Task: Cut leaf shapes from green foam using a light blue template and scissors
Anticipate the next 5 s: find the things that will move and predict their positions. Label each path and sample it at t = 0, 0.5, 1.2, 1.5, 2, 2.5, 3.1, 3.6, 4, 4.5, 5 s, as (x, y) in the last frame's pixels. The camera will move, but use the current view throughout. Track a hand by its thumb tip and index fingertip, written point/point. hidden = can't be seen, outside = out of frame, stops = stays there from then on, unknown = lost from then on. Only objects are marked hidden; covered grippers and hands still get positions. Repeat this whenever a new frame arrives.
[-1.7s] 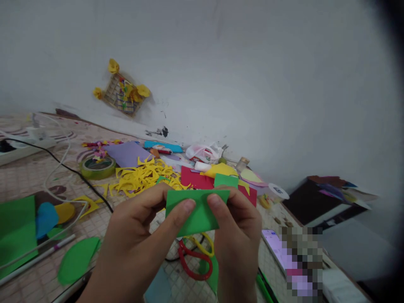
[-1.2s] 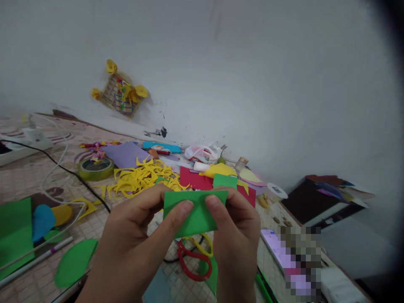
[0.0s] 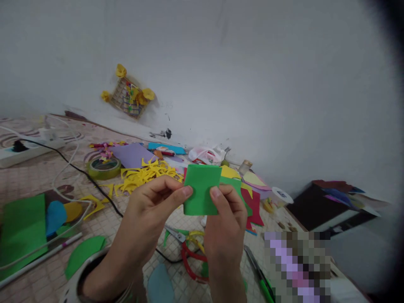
green foam piece: (202, 189) (188, 193) (200, 212) (209, 210) (175, 186) (177, 200) (189, 204) (188, 218) (188, 223) (189, 225) (187, 235)
light blue leaf template: (160, 284) (160, 284) (160, 284) (160, 284) (160, 284) (163, 287) (189, 206) (189, 217) (190, 220) (191, 221) (188, 230)
left hand: (193, 188)/(189, 193) (181, 177)/(171, 179) (199, 193)/(195, 204) (197, 206)/(195, 218) (172, 189)/(167, 194) (173, 193)/(166, 204) (178, 198)/(172, 216) (178, 207)/(181, 211) (180, 208)/(184, 212) (179, 210)/(181, 217) (182, 212)/(184, 216)
right hand: (212, 187)/(213, 195) (199, 189)/(200, 198) (204, 187)/(205, 189) (212, 185)/(217, 193) (173, 237)/(177, 227) (174, 279)/(175, 281) (197, 196)/(209, 175) (193, 203)/(200, 206) (194, 206)/(202, 211) (196, 206)/(204, 212) (197, 208)/(203, 219)

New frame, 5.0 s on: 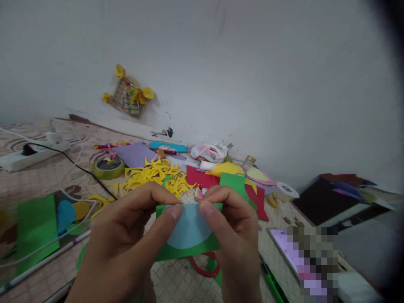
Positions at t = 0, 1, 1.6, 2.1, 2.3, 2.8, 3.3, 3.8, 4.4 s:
green foam piece: (188, 231) (187, 226) (198, 195) (191, 197) (193, 205) (188, 207) (163, 182) (151, 187) (132, 184)
light blue leaf template: (189, 226) (188, 222) (194, 198) (187, 206) (189, 212) (185, 213) (165, 189) (150, 197) (132, 196)
scissors with red and yellow handles: (202, 262) (202, 262) (202, 262) (202, 262) (202, 262) (202, 262) (192, 239) (212, 216) (187, 213)
left hand: (183, 208)/(184, 212) (179, 205)/(178, 213) (187, 202)/(184, 208) (196, 209)/(191, 211) (195, 216)/(191, 221) (199, 222)/(194, 231) (182, 189)/(176, 187) (173, 191)/(164, 192) (150, 186)/(143, 185)
right hand: (198, 204)/(204, 214) (199, 205)/(204, 208) (195, 200)/(199, 199) (198, 209)/(202, 202) (200, 214)/(206, 212) (192, 213)/(197, 216) (200, 261)/(202, 242) (203, 228)/(204, 221) (151, 216)/(155, 211)

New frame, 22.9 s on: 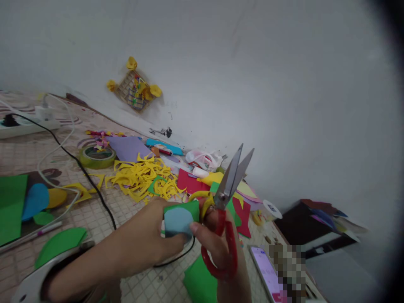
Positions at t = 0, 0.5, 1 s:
green foam piece: (183, 215) (140, 168) (138, 173)
light blue leaf template: (178, 222) (134, 173) (134, 181)
scissors with red and yellow handles: (220, 206) (189, 224) (179, 225)
left hand: (187, 232)/(187, 235) (156, 171)/(151, 176) (157, 180)/(151, 186)
right hand: (188, 219)/(191, 207) (160, 241)/(165, 230) (175, 270)/(162, 240)

